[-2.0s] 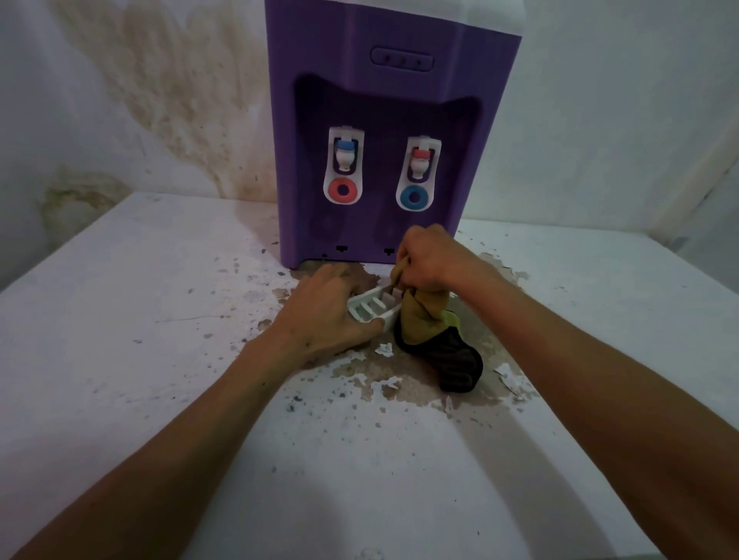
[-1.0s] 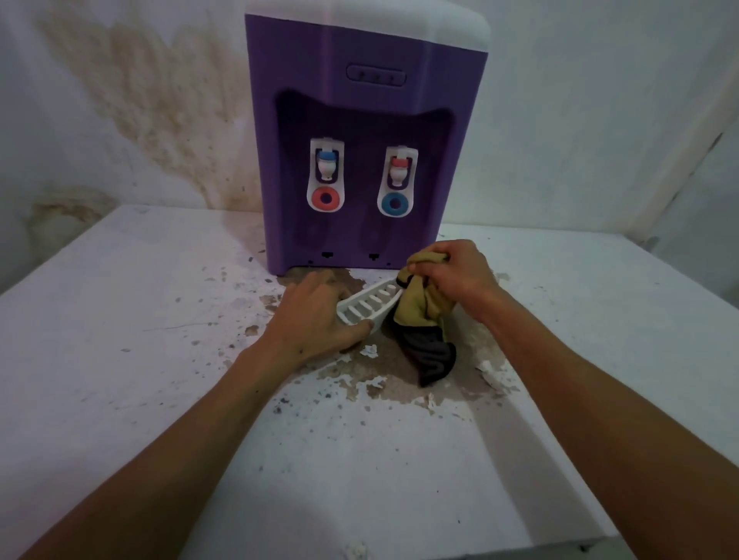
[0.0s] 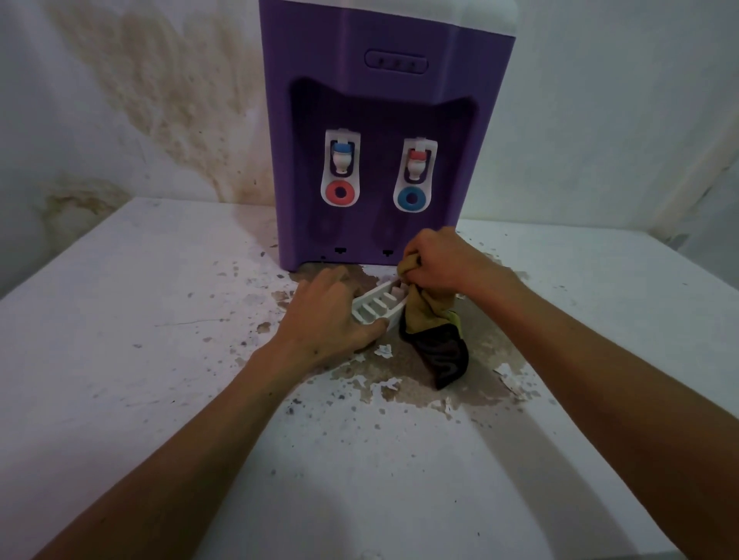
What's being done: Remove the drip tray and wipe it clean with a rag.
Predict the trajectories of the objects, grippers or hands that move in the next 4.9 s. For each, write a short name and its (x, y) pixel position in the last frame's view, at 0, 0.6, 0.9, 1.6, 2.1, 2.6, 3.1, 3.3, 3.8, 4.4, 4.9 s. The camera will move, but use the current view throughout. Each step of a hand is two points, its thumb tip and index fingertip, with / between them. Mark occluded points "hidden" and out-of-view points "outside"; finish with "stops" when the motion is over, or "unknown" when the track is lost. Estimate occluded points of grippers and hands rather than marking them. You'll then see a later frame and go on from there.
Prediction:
green and dark grey rag: (433, 324) (432, 323) (432, 323) (431, 323) (432, 327) (434, 326) (435, 327) (433, 328) (436, 329) (438, 335) (434, 344)
left hand: (387, 317)/(357, 305) (387, 318)/(359, 304) (387, 318)/(362, 301) (388, 317)/(361, 305) (389, 319)/(370, 296) (391, 318)/(376, 295) (388, 321)/(367, 302) (390, 319)/(368, 305) (388, 322)/(359, 301) (386, 329)/(360, 298) (394, 325)/(366, 310)
right hand: (403, 276)/(406, 264) (406, 278)/(400, 270) (405, 274)/(398, 268) (402, 266)/(392, 263) (418, 276)/(395, 280) (415, 275)/(395, 277) (427, 271)/(406, 275) (414, 277)/(393, 278) (428, 274)/(408, 273) (420, 280)/(398, 282) (392, 300)/(382, 300)

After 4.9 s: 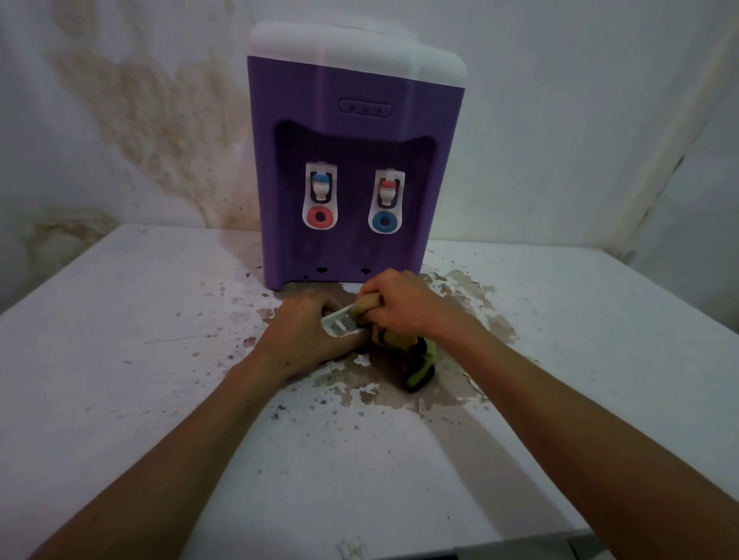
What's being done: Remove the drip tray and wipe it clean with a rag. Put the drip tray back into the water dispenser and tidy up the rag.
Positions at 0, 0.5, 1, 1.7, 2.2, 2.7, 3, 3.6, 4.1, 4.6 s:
white slotted drip tray: (349, 321) (332, 329) (341, 326) (352, 321) (354, 319) (351, 324) (348, 317) (347, 287) (351, 282) (350, 277)
green and dark grey rag: (404, 348) (393, 358) (391, 355) (399, 348) (402, 344) (415, 348) (422, 347) stops
left hand: (370, 334)/(345, 322) (362, 338)/(350, 318) (360, 338)/(340, 292) (333, 345)/(311, 300) (326, 350)/(308, 311) (314, 350)/(306, 311) (301, 332)/(307, 297) (305, 295)/(317, 273) (316, 292)/(321, 274) (317, 282)/(320, 267)
right hand: (369, 313)/(360, 313) (352, 328)/(339, 324) (343, 320)/(328, 317) (328, 319)/(308, 315) (318, 327)/(299, 326) (426, 298)/(424, 295) (430, 283)/(428, 293) (383, 298)/(388, 277) (379, 287)/(376, 273) (383, 279)/(379, 270)

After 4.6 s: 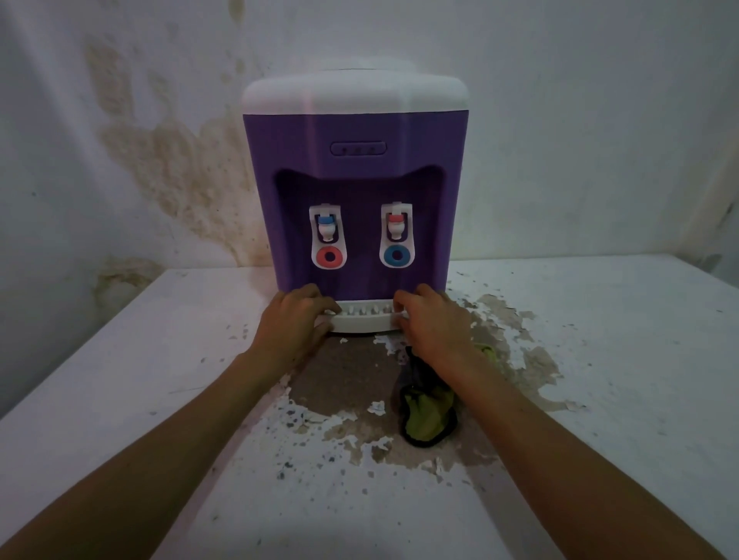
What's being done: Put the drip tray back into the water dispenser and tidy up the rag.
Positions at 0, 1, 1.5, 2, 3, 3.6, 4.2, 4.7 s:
white slotted drip tray: (364, 316) (377, 327) stops
green and dark grey rag: (431, 402) (437, 400) (429, 316) (429, 317) (411, 408) (442, 426) (461, 418) (466, 416)
left hand: (333, 322)/(336, 305) (413, 380)/(411, 374) (392, 186)/(397, 200) (353, 289)/(335, 277) (317, 330)/(307, 342) (395, 308)/(406, 316) (410, 418)/(383, 392) (410, 399)/(398, 405)
right hand: (402, 314)/(398, 304) (434, 356)/(436, 350) (487, 187)/(500, 204) (509, 173)/(499, 170) (473, 328)/(473, 308) (395, 319)/(396, 332) (470, 327)/(455, 329) (471, 326)/(456, 324)

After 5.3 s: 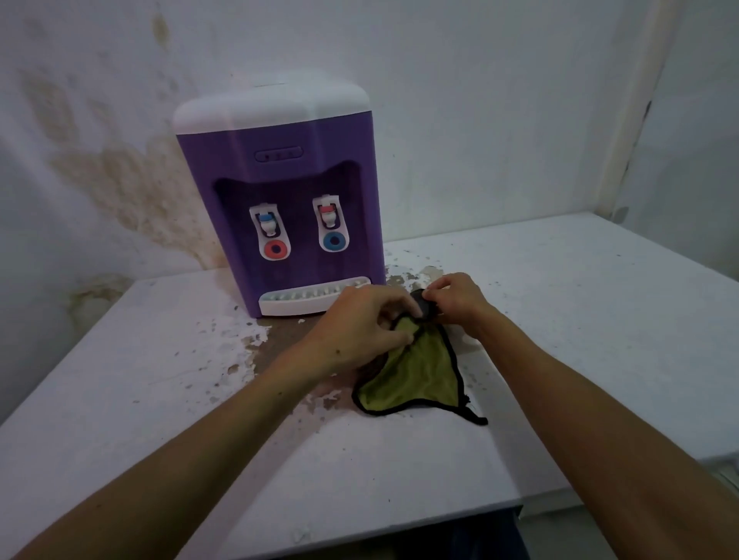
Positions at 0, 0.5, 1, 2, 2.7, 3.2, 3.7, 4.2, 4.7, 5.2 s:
green and dark grey rag: (413, 364) (419, 356) (407, 351) (398, 279) (395, 287) (413, 294) (444, 283) (451, 232) (444, 265) (442, 263)
left hand: (412, 332)/(420, 316) (380, 326)/(352, 333) (360, 292)/(362, 301) (353, 273)/(353, 240) (344, 270)/(345, 252) (366, 255)/(372, 250) (405, 260)/(402, 256) (422, 218)/(421, 211) (415, 272)/(413, 271) (425, 271)/(420, 266)
right hand: (425, 296)/(428, 302) (436, 322)/(456, 327) (424, 321)/(429, 329) (440, 238)/(441, 231) (438, 263)/(441, 254) (457, 269)/(460, 271) (490, 258)/(489, 260) (492, 214)/(489, 218) (471, 267)/(475, 268) (468, 275)/(467, 265)

